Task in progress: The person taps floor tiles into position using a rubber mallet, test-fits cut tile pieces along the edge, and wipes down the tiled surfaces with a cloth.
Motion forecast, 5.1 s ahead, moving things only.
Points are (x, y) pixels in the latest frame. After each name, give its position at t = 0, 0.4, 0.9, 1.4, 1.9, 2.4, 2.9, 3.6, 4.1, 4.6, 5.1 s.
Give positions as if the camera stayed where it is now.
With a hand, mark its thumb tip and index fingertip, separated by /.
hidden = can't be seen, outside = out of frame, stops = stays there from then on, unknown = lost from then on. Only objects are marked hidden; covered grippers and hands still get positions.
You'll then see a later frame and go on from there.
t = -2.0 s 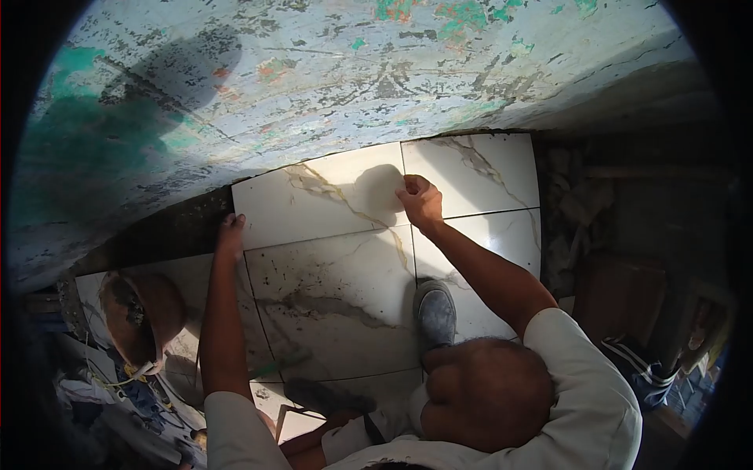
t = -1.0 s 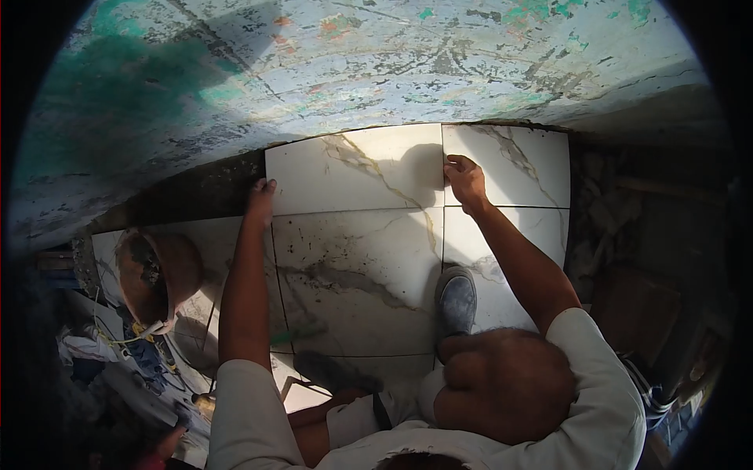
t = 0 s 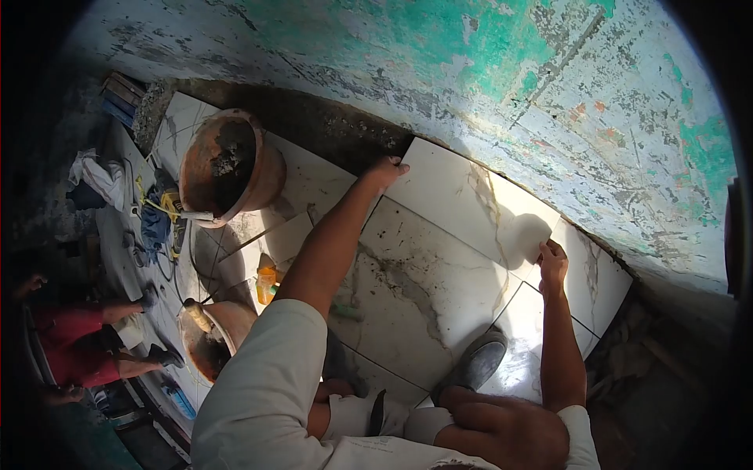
white marble-patterned cut tile: (473, 202) (469, 222) (397, 272) (403, 268) stops
blue denim cloth: (154, 226) (154, 226) (154, 226) (154, 226) (154, 226) (154, 226) (154, 226) (154, 226) (151, 220) (61, 276) (154, 363)
left hand: (410, 165)/(401, 161) (392, 179)/(388, 177) (337, 220)/(333, 217) (341, 212)/(338, 203) (346, 224)/(341, 211) (301, 349)/(304, 338) (172, 381)/(162, 362) (161, 233)/(153, 219) (146, 239)/(148, 243) unknown
right hand: (543, 242)/(543, 240) (540, 260)/(536, 262) (457, 323)/(462, 328) (460, 322)/(464, 327) (459, 319)/(467, 330) (449, 281)/(465, 285) (422, 14)/outside unknown

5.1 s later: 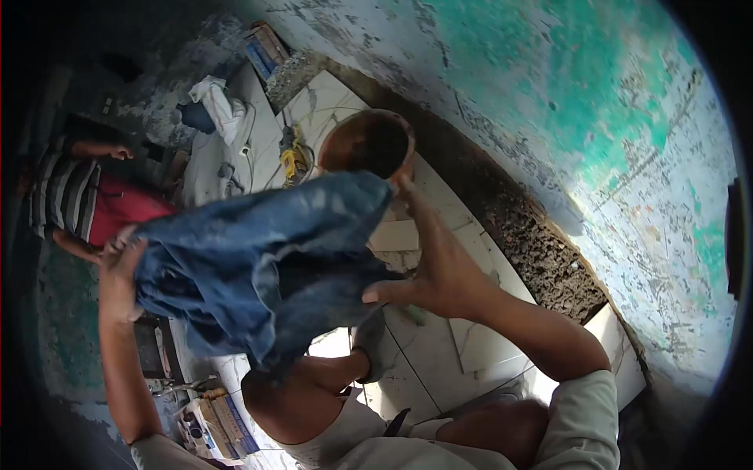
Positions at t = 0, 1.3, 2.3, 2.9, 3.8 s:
white marble-patterned cut tile: (485, 329) (485, 329) (513, 282) (525, 291) (483, 246)
blue denim cloth: (265, 264) (458, 371) (463, 337) (452, 341) (467, 312)
left hand: (139, 239)/(147, 227) (446, 360)/(447, 351) (490, 365)/(507, 345) (487, 350)/(492, 331) (492, 301)/(500, 277)
right hand: (375, 290)/(404, 186) (515, 358)/(527, 353) (534, 341)/(548, 332) (517, 343)/(521, 336) (520, 339)/(524, 338)

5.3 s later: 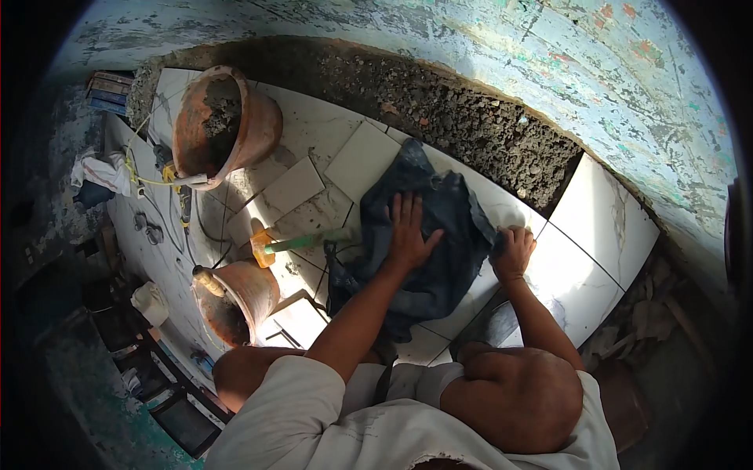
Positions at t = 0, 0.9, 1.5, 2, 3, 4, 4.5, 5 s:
white marble-patterned cut tile: (367, 167) (368, 169) (385, 193) (427, 223) (392, 183) (417, 211) (395, 213) (386, 194)
blue denim cloth: (418, 244) (432, 229) (448, 276) (438, 305) (429, 253) (457, 281) (435, 281) (398, 209)
left hand: (440, 231)/(417, 195) (481, 240)/(474, 207) (431, 207)/(426, 201) (398, 195)/(388, 166) (393, 160)/(381, 153) (386, 162)/(380, 143) (398, 259)/(417, 262) (370, 248)/(374, 248)
right hand: (495, 236)/(499, 231) (498, 242)/(505, 236) (461, 257)/(469, 227) (460, 310)/(451, 298) (399, 259)/(382, 246) (448, 285)/(434, 272) (439, 295)/(434, 272) (353, 200)/(341, 168)

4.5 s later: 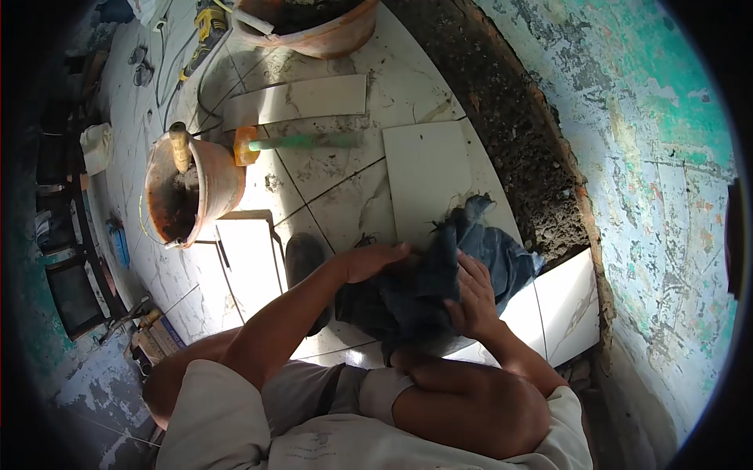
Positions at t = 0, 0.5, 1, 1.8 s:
white marble-patterned cut tile: (428, 194) (429, 171) (430, 151) (455, 162)
blue denim cloth: (435, 280) (435, 192) (440, 236) (450, 247)
left hand: (409, 239)/(416, 251) (377, 210)/(373, 212) (409, 262)/(396, 230) (442, 197)/(424, 174)
right hand: (440, 296)/(445, 272) (396, 156)/(405, 120) (418, 228)/(406, 201) (475, 290)/(506, 217)

